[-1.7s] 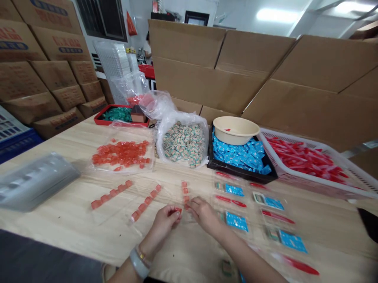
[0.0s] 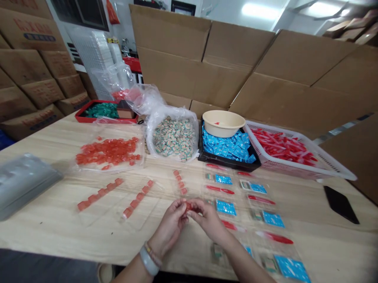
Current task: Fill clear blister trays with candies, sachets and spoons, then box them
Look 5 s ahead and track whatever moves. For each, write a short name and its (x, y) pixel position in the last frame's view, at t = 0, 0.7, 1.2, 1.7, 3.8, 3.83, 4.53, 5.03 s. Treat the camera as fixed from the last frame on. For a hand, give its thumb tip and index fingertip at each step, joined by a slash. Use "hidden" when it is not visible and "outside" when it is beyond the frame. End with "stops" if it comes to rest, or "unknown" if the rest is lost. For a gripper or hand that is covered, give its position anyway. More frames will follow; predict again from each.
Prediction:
clear blister tray with red candies: (182, 184) (182, 184) (182, 184) (182, 184) (177, 181) (177, 182) (216, 173) (218, 170)
few red candies: (187, 206) (184, 198) (179, 199) (184, 197) hidden hidden hidden hidden
left hand: (187, 204)/(188, 203) (181, 199)/(183, 199) (180, 210)/(184, 204) (182, 206)/(186, 196) (163, 174)/(169, 174) (164, 180)/(172, 179) (207, 167)/(207, 167) (207, 169)/(206, 162)
right hand: (188, 211)/(184, 205) (189, 198)/(184, 199) (184, 202)/(179, 204) (188, 199)/(185, 202) (181, 212)/(181, 198) (181, 212)/(181, 198) (232, 182)/(228, 181) (234, 171)/(233, 170)

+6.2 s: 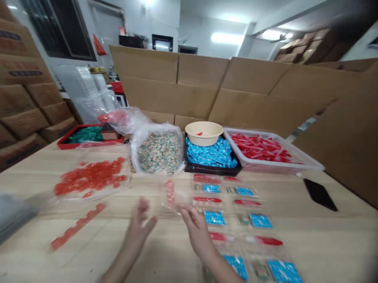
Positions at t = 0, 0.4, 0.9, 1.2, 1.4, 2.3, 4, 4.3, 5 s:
clear blister tray with red candies: (172, 196) (209, 205) (209, 208) (208, 206) (208, 206) (208, 206) hidden hidden hidden
clear blister tray with red candies: (79, 226) (79, 226) (79, 226) (101, 233) (123, 216) (217, 248) (193, 196) (205, 189) (347, 242)
blister tray with sachet and spoon: (224, 259) (224, 259) (224, 259) (224, 259) (224, 259) (222, 263) (192, 205) (205, 197) (343, 256)
left hand: (154, 213)/(144, 201) (195, 200)/(194, 192) (127, 225)/(122, 217) (91, 259)/(95, 259) (93, 238)/(78, 225) (205, 251)/(203, 238) (189, 197)/(186, 188) unknown
right hand: (179, 210)/(174, 208) (229, 204)/(230, 197) (216, 208)/(214, 200) (100, 260)/(87, 246) (128, 227)/(120, 226) (246, 262)/(246, 267) (200, 195)/(198, 191) (216, 185)/(210, 186) outside/(353, 245)

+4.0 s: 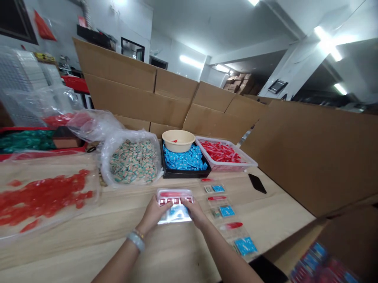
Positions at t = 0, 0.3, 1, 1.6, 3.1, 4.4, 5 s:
clear blister tray with red candies: (175, 202) (186, 192) (282, 208) outside hidden hidden hidden
blister tray with sachet and spoon: (175, 211) (186, 201) (274, 221) outside hidden hidden hidden
right hand: (183, 199)/(180, 195) (195, 187)/(190, 189) (289, 219)/(277, 211) outside unknown

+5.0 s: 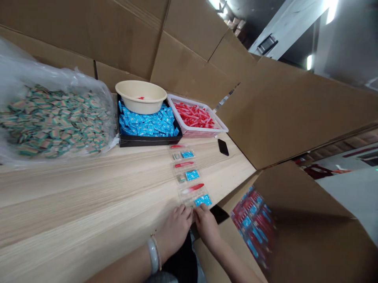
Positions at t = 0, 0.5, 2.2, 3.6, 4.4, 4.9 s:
right hand: (197, 211)/(192, 216) (208, 202)/(205, 198) unknown

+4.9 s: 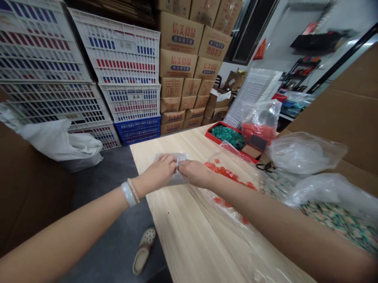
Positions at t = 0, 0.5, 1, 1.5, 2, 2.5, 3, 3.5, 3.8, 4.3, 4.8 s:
empty clear blister tray: (269, 271) (269, 271) (269, 271) (269, 271) outside outside outside outside stops
empty clear blister tray: (177, 164) (198, 207) (234, 279) (234, 279) (234, 279) (234, 279) outside outside stops
empty clear blister tray: hidden hidden (175, 164) (171, 169) outside outside (227, 282) stops
handful of red candies: hidden hidden hidden hidden hidden hidden hidden hidden (259, 217) (284, 228) (307, 263)
left hand: (175, 168)/(175, 168) (169, 177)/(175, 159) (169, 178)/(173, 157) (170, 172)/(171, 174) (218, 269)/(215, 275) outside outside (271, 242)/(273, 237) (255, 212)/(258, 213) (282, 222)/(277, 216) (310, 260)/(298, 257)

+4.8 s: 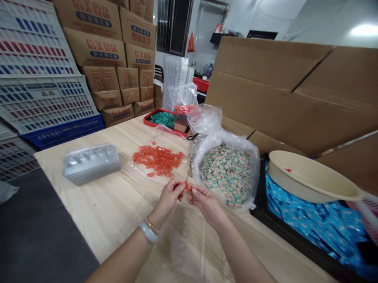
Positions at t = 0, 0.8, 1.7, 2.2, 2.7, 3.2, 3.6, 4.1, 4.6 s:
handful of red candies: (187, 188) (182, 205) (184, 248) (175, 231) (177, 227) (176, 227) (178, 231) (182, 237) (182, 235)
left hand: (187, 185)/(185, 187) (186, 203)/(187, 203) (190, 239)/(193, 242) (181, 220)/(185, 220) (182, 226)/(183, 220) (182, 226)/(182, 219) (181, 223)/(182, 220) (183, 230)/(184, 227) (184, 232)/(182, 227)
right hand: (192, 190)/(190, 188) (187, 209)/(191, 211) (193, 237)/(197, 244) (191, 218)/(185, 215) (189, 212)/(183, 216) (187, 212)/(183, 217) (183, 231)/(178, 221) (188, 237)/(184, 233) (185, 237)/(181, 242)

